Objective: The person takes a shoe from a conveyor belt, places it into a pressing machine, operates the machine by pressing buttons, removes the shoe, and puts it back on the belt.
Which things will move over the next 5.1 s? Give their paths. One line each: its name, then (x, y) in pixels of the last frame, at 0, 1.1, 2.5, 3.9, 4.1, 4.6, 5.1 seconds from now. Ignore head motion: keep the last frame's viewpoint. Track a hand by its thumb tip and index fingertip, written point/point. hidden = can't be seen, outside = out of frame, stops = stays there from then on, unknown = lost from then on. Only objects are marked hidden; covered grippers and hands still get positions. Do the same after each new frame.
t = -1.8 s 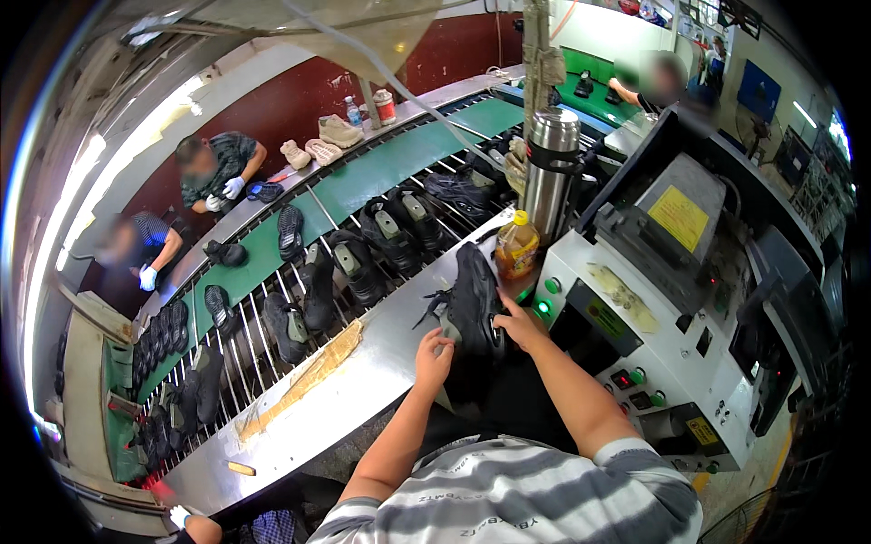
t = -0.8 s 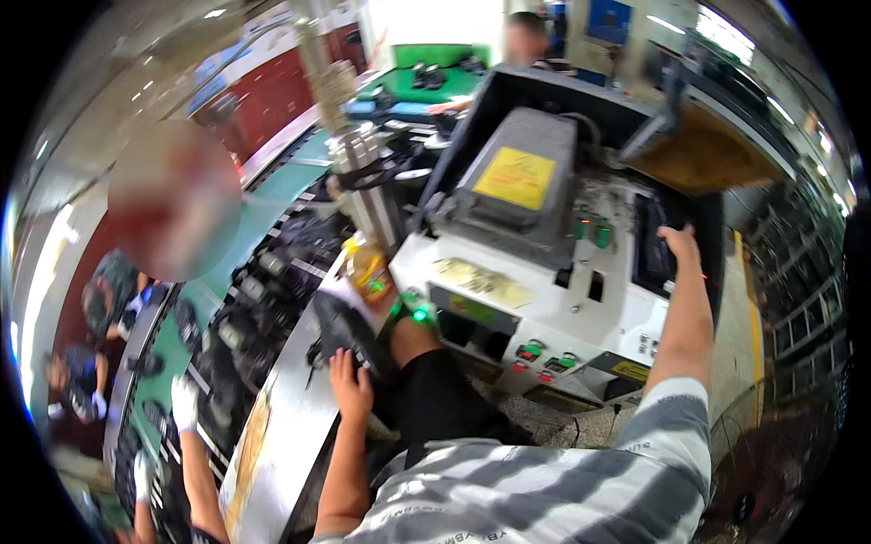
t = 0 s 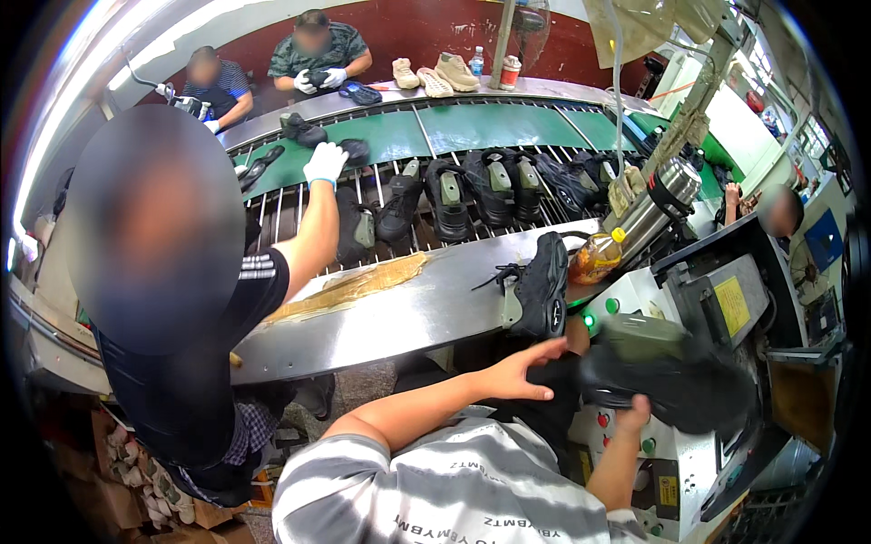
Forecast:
black sneaker on a green last: (540, 287) (540, 294) (760, 430) hidden hidden hidden hidden
black sneaker on a green last: (664, 377) (308, 251) hidden (323, 229) stops
black sneaker on a green last: hidden hidden (716, 305) (712, 310) (714, 310) (735, 353) (517, 264)
left hand: (547, 390)/(559, 344) (328, 275)/(296, 271) (553, 403)/(553, 397) (415, 326)/(414, 327) (385, 348)/(385, 350) (508, 345)/(508, 340) (473, 304)/(469, 273)
right hand: (635, 396)/(636, 376) (553, 308)/(556, 293) (760, 431)/(774, 432) (710, 295)/(730, 297) (717, 293)/(738, 304) (707, 347)/(724, 351) (531, 334)/(531, 290)

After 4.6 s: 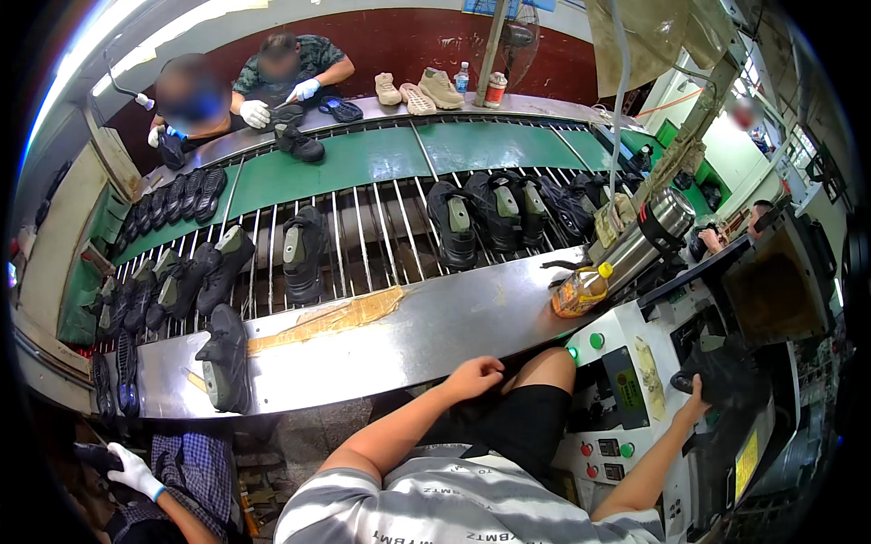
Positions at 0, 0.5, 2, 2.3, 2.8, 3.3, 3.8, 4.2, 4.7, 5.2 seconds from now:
black sneaker on a green last: (721, 377) (510, 302) (381, 227) (382, 234) stops
left hand: (497, 376)/(497, 370) (466, 344)/(461, 310) (390, 255)/(367, 242) (397, 301)/(385, 277) (420, 333)/(416, 318) (418, 334)/(415, 320) (417, 335)/(414, 321) (416, 336)/(413, 323) (416, 336)/(414, 325) (400, 334)/(400, 328)
right hand: (694, 373)/(711, 375) (523, 372)/(523, 327) (538, 357)/(540, 360) (537, 356)/(540, 360) (538, 361)/(540, 364) (539, 361)/(542, 365) (537, 362)/(539, 366) stops

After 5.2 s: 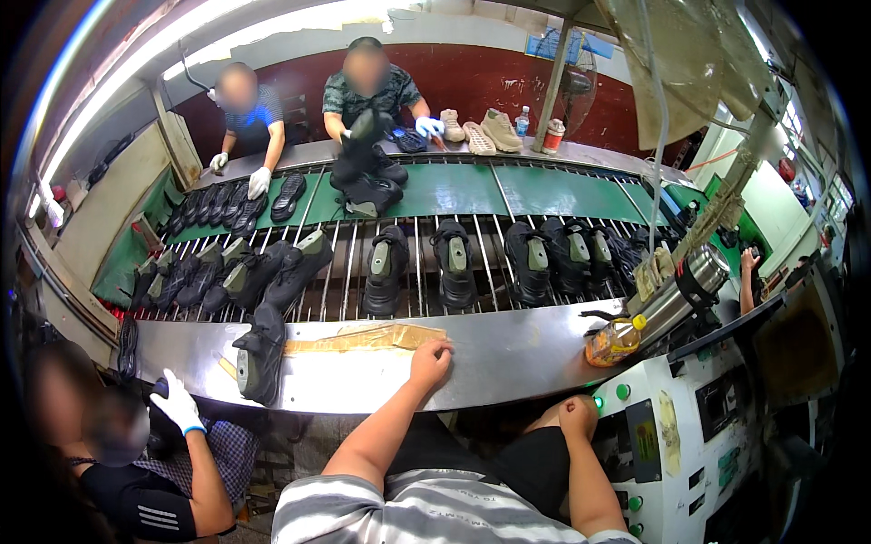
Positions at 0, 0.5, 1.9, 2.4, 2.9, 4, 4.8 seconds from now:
black sneaker on a green last: (370, 196) (370, 196) (404, 184) (452, 198) (734, 413) (735, 376) hidden
left hand: (449, 354)/(449, 349) (447, 349)/(448, 343) (396, 218)/(384, 196) (413, 240)/(431, 203) (560, 443)/(583, 425) (599, 411)/(603, 397) (436, 256)/(411, 267)
right hand: (564, 404)/(566, 406) (563, 405)/(566, 407) (565, 407)/(567, 410) (512, 382)/(528, 349) (575, 466)/(626, 390) (661, 452)/(669, 448) (548, 445)/(548, 444)

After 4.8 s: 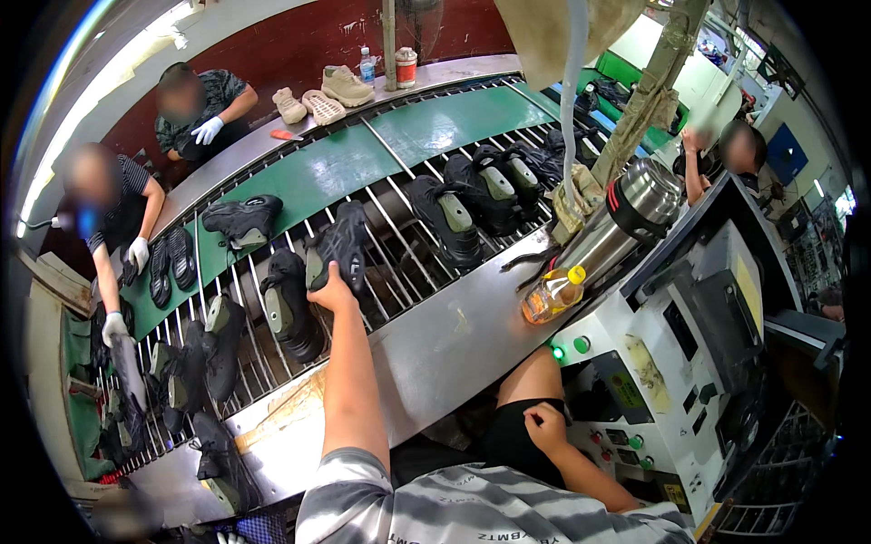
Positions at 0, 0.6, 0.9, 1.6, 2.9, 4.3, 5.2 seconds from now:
black sneaker on a green last: (744, 408) (744, 408) (745, 400) (766, 422) (352, 267) (365, 263) (365, 263)
black sneaker on a green last: (339, 252) (382, 227) (400, 227) (418, 238) stops
black sneaker on a green last: (242, 222) (242, 222) (242, 222) (242, 222) (242, 222) (415, 470) (776, 453)
left hand: (332, 263)/(313, 284) (409, 244)/(373, 234) (421, 246)/(386, 238) (455, 374)/(455, 368) (361, 243)/(325, 246) (305, 500)/(330, 482) (564, 468)/(556, 467)
right hand: (529, 415)/(528, 414) (593, 431)/(591, 429) (735, 408)/(752, 402) (735, 430)/(752, 446) (488, 420)/(486, 414) (500, 454)/(441, 465) (767, 443)/(785, 438)

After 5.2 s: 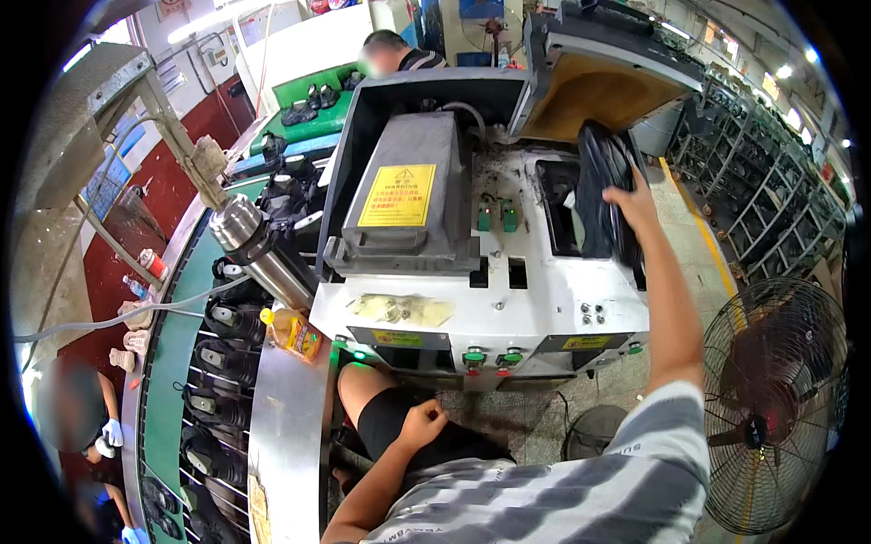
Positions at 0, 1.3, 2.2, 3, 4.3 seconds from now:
black sneaker on a green last: (215, 456) (215, 456) (215, 444) (190, 463) (190, 463)
black sneaker on a green last: hidden (395, 216) (409, 175) (229, 526) (214, 485)
plastic tea bottle with yellow cap: (293, 333) (293, 333) (293, 333) (293, 333) (284, 401)
left hand: (445, 411)/(439, 416) (296, 429)/(292, 426) (227, 444)/(215, 462) outside/(237, 541) (233, 476)/(206, 492)
right hand: (609, 194)/(635, 164) (468, 373)/(470, 370) (404, 190)/(434, 157) (293, 520)/(265, 510) (252, 379)/(261, 371)

